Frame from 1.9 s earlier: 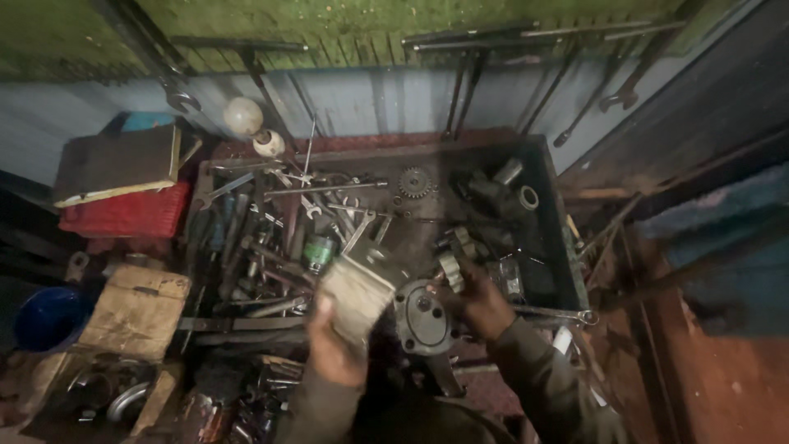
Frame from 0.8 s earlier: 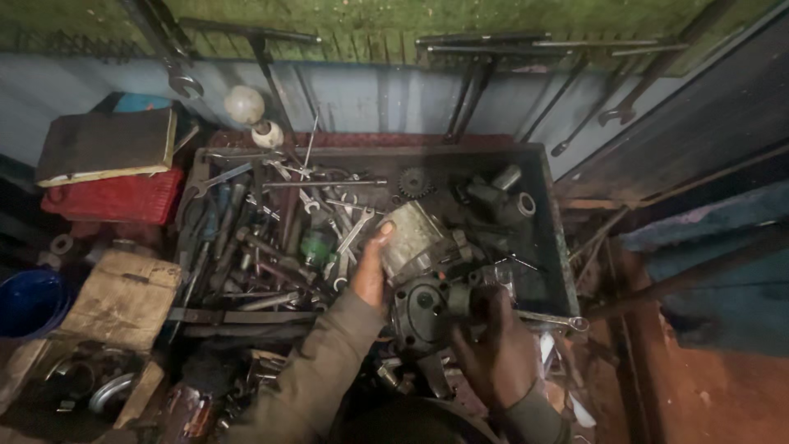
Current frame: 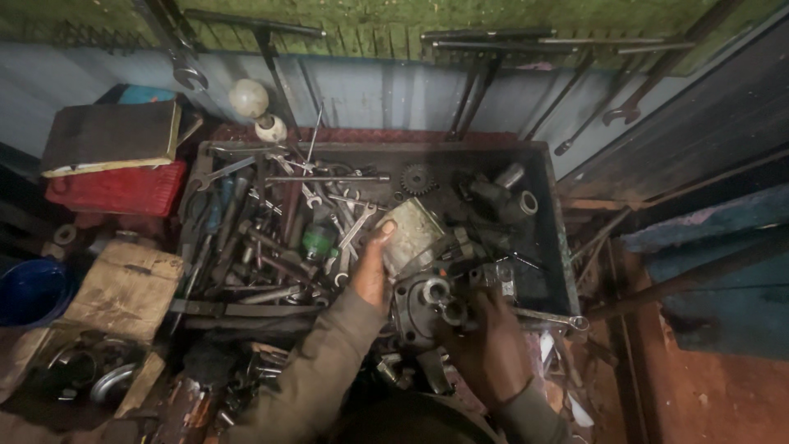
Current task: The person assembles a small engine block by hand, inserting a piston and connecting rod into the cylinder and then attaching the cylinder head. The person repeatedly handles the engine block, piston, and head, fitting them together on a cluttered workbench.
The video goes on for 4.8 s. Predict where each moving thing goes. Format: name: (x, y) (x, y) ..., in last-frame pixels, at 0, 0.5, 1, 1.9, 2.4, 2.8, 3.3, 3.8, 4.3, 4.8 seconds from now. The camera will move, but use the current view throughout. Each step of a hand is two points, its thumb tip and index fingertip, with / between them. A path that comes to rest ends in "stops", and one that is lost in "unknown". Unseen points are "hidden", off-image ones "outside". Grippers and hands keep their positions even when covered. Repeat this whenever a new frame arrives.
square metal engine block housing: (413, 239) (414, 240) (408, 242) (409, 240) (433, 268) (422, 264) (446, 285) (441, 313) (449, 313) (447, 311)
figure-eight metal bushing insert: (445, 303) (441, 308) (468, 298) (428, 304) hidden hidden hidden hidden hidden hidden
left hand: (387, 227)/(407, 220) (389, 228)/(410, 218) (382, 230)/(410, 223) (384, 238)/(408, 224) (429, 276)/(414, 239) (410, 282)/(408, 225) (376, 254)/(405, 229) (384, 253)/(425, 256) (397, 262)/(426, 269) (404, 266)/(419, 282)
right hand: (437, 323)/(455, 292) (453, 327)/(458, 301) (493, 316)/(474, 297) (417, 335)/(440, 305) (415, 313)/(476, 243) (400, 306)/(452, 241) (442, 316)/(488, 286) (413, 360)/(475, 326) (416, 350)/(485, 329) (414, 349)/(479, 335)

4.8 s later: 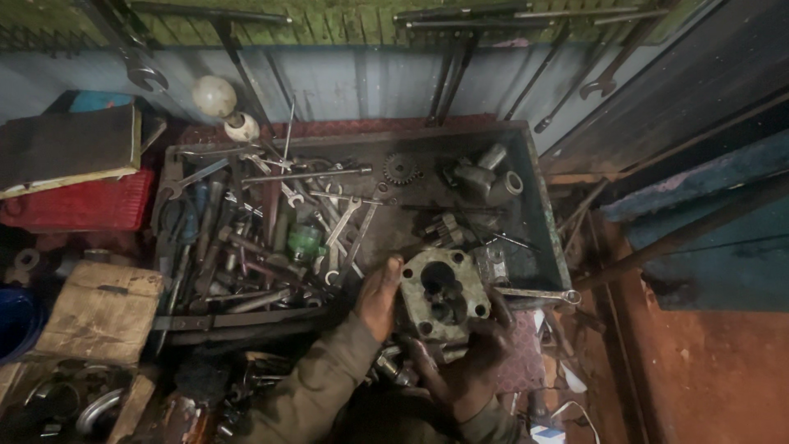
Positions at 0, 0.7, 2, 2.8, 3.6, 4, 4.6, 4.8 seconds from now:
square metal engine block housing: (441, 300) (437, 297) (421, 299) (426, 289) (423, 282) (447, 266) (475, 240) (476, 229)
left hand: (393, 259)/(409, 273) (384, 258)/(414, 266) (378, 266)/(412, 263) (381, 250)/(412, 253) (374, 239)/(410, 242) (372, 248)/(392, 239) (411, 279)/(415, 244) (412, 307)/(414, 254)
right hand: (412, 342)/(476, 321) (409, 333)/(464, 297) (401, 340)/(433, 292) (396, 324)/(432, 280) (402, 322)/(437, 279) (428, 296)/(474, 251) (490, 259)/(476, 233) (495, 244)/(470, 228)

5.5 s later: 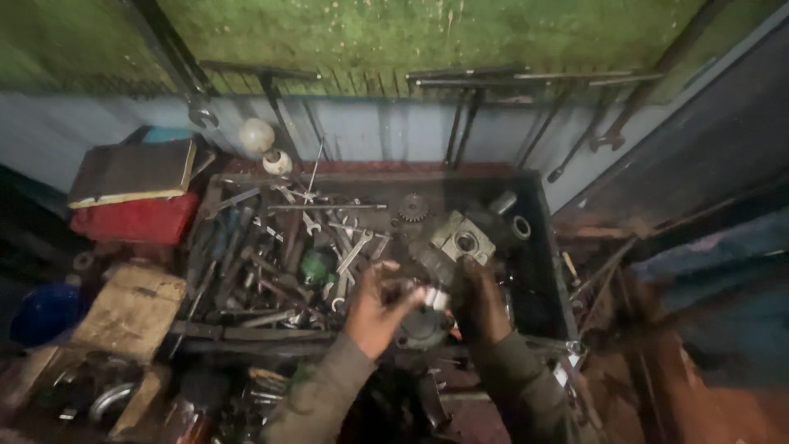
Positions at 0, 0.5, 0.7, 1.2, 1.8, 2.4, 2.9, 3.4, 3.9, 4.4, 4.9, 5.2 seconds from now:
square metal engine block housing: (454, 248) (444, 245) (440, 249) (455, 276) (458, 314) (466, 317) (461, 329) (460, 329) (445, 330) stops
figure-eight metal bushing insert: (423, 296) (426, 284) (421, 287) (426, 299) (431, 345) (436, 357) (426, 362) (427, 358) (419, 344) (446, 319) (446, 328) (448, 325)
left hand: (419, 296)/(401, 271) (421, 264)/(401, 265) (413, 262)/(397, 265) (417, 268)/(404, 277) (411, 317)/(407, 318) (422, 325)/(410, 328) (416, 316)/(404, 318) (401, 312)/(402, 297) (382, 303)/(406, 290) (408, 304)/(411, 298) (413, 310)/(410, 298) (413, 311)/(409, 295)
right hand: (466, 254)/(447, 259) (462, 246)/(431, 257) (455, 258)/(438, 261) (460, 303)/(448, 290) (436, 376)/(444, 336) (461, 359)/(474, 326) (454, 365)/(500, 319) (458, 374)/(507, 333) (462, 377)/(488, 326) (472, 359)/(479, 326) (443, 367)/(474, 334) (446, 367)/(459, 338)

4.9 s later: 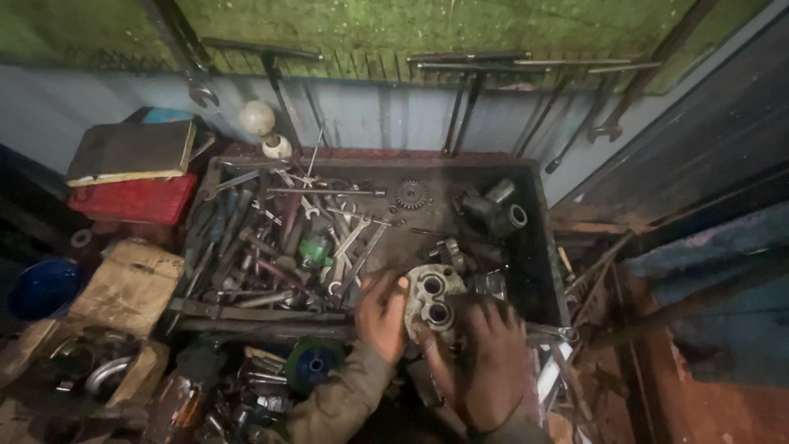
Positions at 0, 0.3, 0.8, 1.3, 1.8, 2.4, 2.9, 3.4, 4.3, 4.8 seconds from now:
square metal engine block housing: (436, 302) (436, 300) (436, 303) (436, 306) (438, 312) (436, 312) (435, 310) (434, 311) (432, 323) (428, 334)
figure-eight metal bushing insert: (435, 298) (436, 295) (437, 300) (437, 301) (440, 304) (438, 308) (438, 306) (435, 307) (435, 319) (431, 330)
right hand: (431, 333)/(461, 302) (433, 332)/(446, 303) (431, 332)/(445, 302) (430, 335)/(445, 308) (433, 323)/(449, 281) (418, 313)/(440, 284) (420, 311)/(435, 275) (417, 312)/(439, 281) (406, 253)/(407, 237) (397, 262)/(402, 217)

